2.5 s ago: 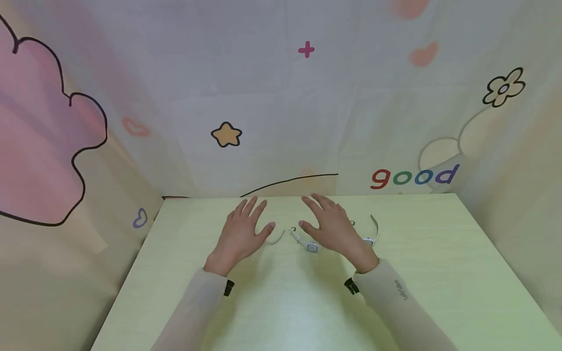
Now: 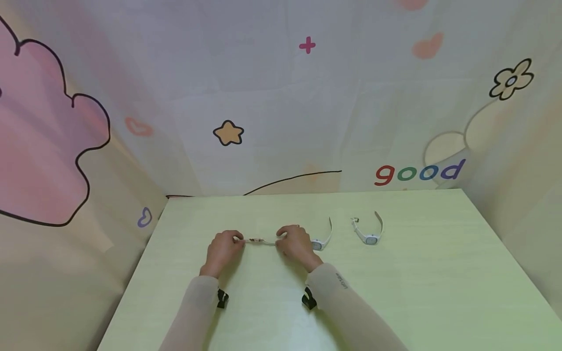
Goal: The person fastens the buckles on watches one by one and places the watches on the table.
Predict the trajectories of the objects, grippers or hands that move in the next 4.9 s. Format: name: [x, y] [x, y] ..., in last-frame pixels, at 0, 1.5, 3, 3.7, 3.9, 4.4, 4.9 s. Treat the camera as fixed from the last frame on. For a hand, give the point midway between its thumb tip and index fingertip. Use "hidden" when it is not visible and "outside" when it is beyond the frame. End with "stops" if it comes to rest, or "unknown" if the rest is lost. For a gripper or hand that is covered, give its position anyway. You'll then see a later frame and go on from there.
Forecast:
white-strap watch with round face: [256, 241] [261, 242] [283, 231] [300, 229] [302, 228] [305, 225] [305, 223]
left hand: [250, 236] [253, 234] [277, 211] [293, 210] [294, 208] [299, 208] [302, 204]
right hand: [281, 234] [282, 228] [304, 207] [318, 207] [319, 207] stops

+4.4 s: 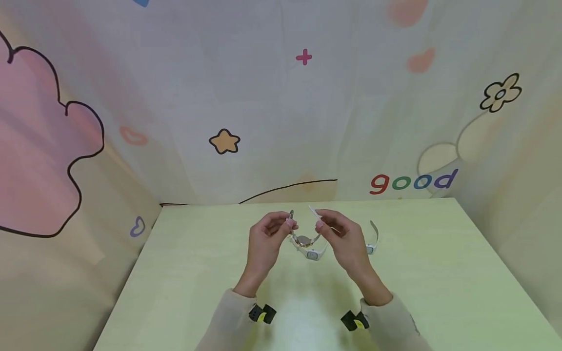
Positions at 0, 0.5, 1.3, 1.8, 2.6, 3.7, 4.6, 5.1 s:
left hand: [295, 217] [298, 213] [304, 217] [302, 218] [306, 221] [302, 217] [308, 221] [309, 217]
right hand: [317, 218] [320, 215] [317, 221] [313, 222] [311, 224] [308, 233] [312, 229] [316, 225]

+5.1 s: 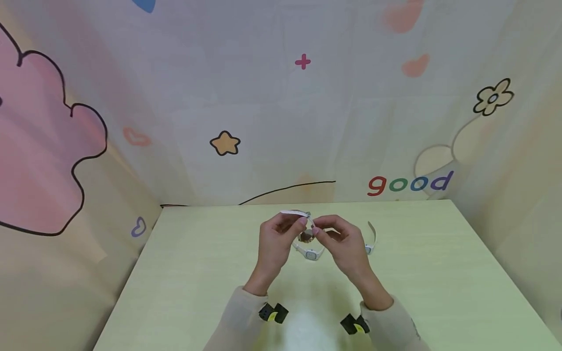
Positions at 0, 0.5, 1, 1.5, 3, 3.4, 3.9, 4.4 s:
left hand: [307, 216] [306, 214] [309, 219] [309, 221] [307, 225] [314, 232] stops
right hand: [314, 224] [312, 227] [312, 225] [311, 226] [319, 223] [312, 226] [314, 227] [327, 222]

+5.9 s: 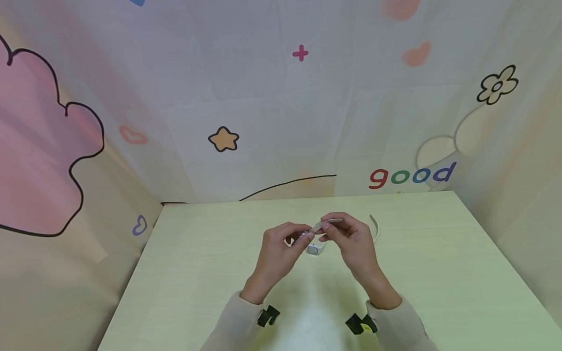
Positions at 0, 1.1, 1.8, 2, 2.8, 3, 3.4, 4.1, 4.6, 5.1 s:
white-strap watch with round face: [313, 232] [316, 233] [315, 233] [315, 233] [306, 242] stops
right hand: [322, 220] [322, 223] [320, 226] [320, 226] [313, 232] [313, 233] stops

